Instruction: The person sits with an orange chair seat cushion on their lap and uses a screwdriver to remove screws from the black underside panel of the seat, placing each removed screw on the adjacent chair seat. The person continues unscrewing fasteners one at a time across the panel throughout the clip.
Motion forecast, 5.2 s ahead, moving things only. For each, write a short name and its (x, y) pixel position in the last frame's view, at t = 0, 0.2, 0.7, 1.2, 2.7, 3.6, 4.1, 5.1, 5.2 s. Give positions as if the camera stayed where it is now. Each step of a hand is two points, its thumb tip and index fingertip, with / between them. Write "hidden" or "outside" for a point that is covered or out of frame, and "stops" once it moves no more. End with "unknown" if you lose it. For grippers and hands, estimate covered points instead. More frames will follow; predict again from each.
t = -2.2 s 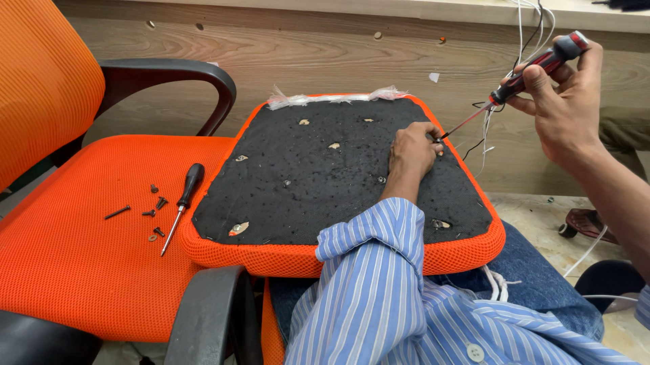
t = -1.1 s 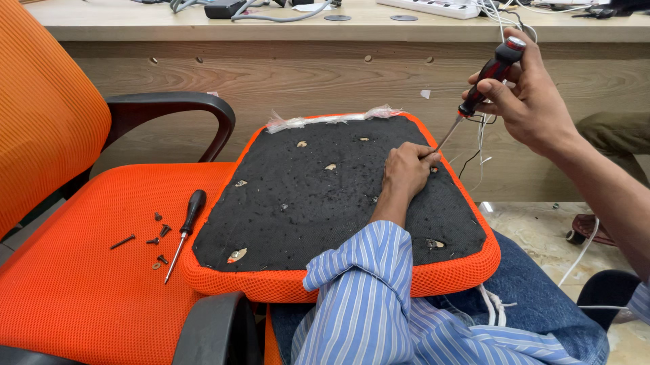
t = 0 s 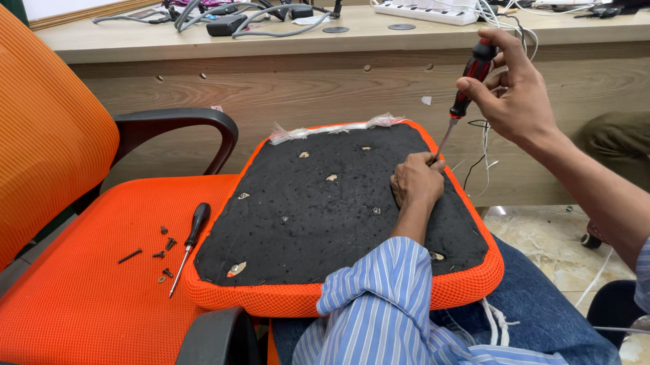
right hand: (463, 86)/(485, 34) (484, 72)/(490, 32) (480, 64)/(486, 32) (485, 63)/(492, 41) (478, 76)/(482, 40) (475, 80)/(497, 47) (480, 79)/(485, 40) (476, 79)/(493, 42) (480, 71)/(485, 40)

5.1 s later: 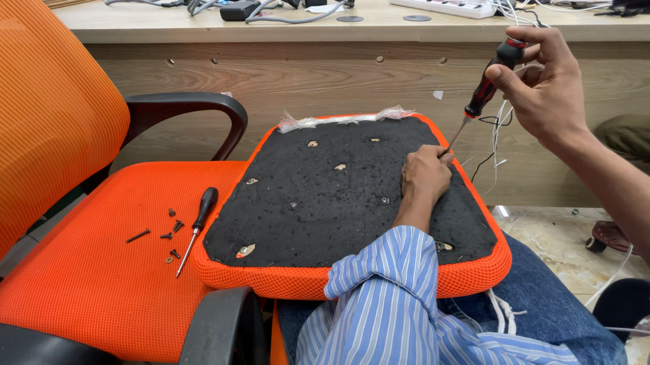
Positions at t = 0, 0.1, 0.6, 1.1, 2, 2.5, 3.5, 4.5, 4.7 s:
red and black screwdriver: (481, 95) (479, 92) (481, 89) (483, 89) (477, 88) (475, 86) (474, 89) (469, 91) (467, 92)
left hand: (451, 155)/(449, 153) (450, 155)/(449, 153) (446, 154)/(449, 156) (462, 157)/(449, 157) (446, 146)/(450, 149) (445, 145)/(452, 138) (457, 143)/(451, 146) stops
right hand: (492, 71)/(512, 32) (497, 62)/(504, 29) (502, 66)/(507, 23) (491, 68)/(506, 29) (483, 75)/(500, 20) (479, 80)/(502, 16) (475, 81)/(495, 23) (468, 82)/(489, 34) (464, 81)/(487, 36)

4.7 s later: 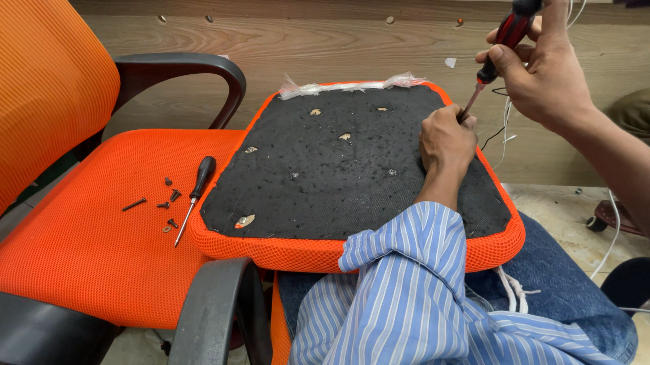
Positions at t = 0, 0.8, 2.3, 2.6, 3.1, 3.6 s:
left hand: (473, 118)/(467, 120) (475, 117)/(469, 121) (467, 118)/(467, 119) (467, 121)/(467, 119) (471, 127)/(469, 122) (462, 127)/(468, 121)
right hand: (493, 48)/outside (497, 48)/outside (512, 51)/outside (505, 61)/(543, 17) (499, 59)/(549, 0) (499, 65)/outside

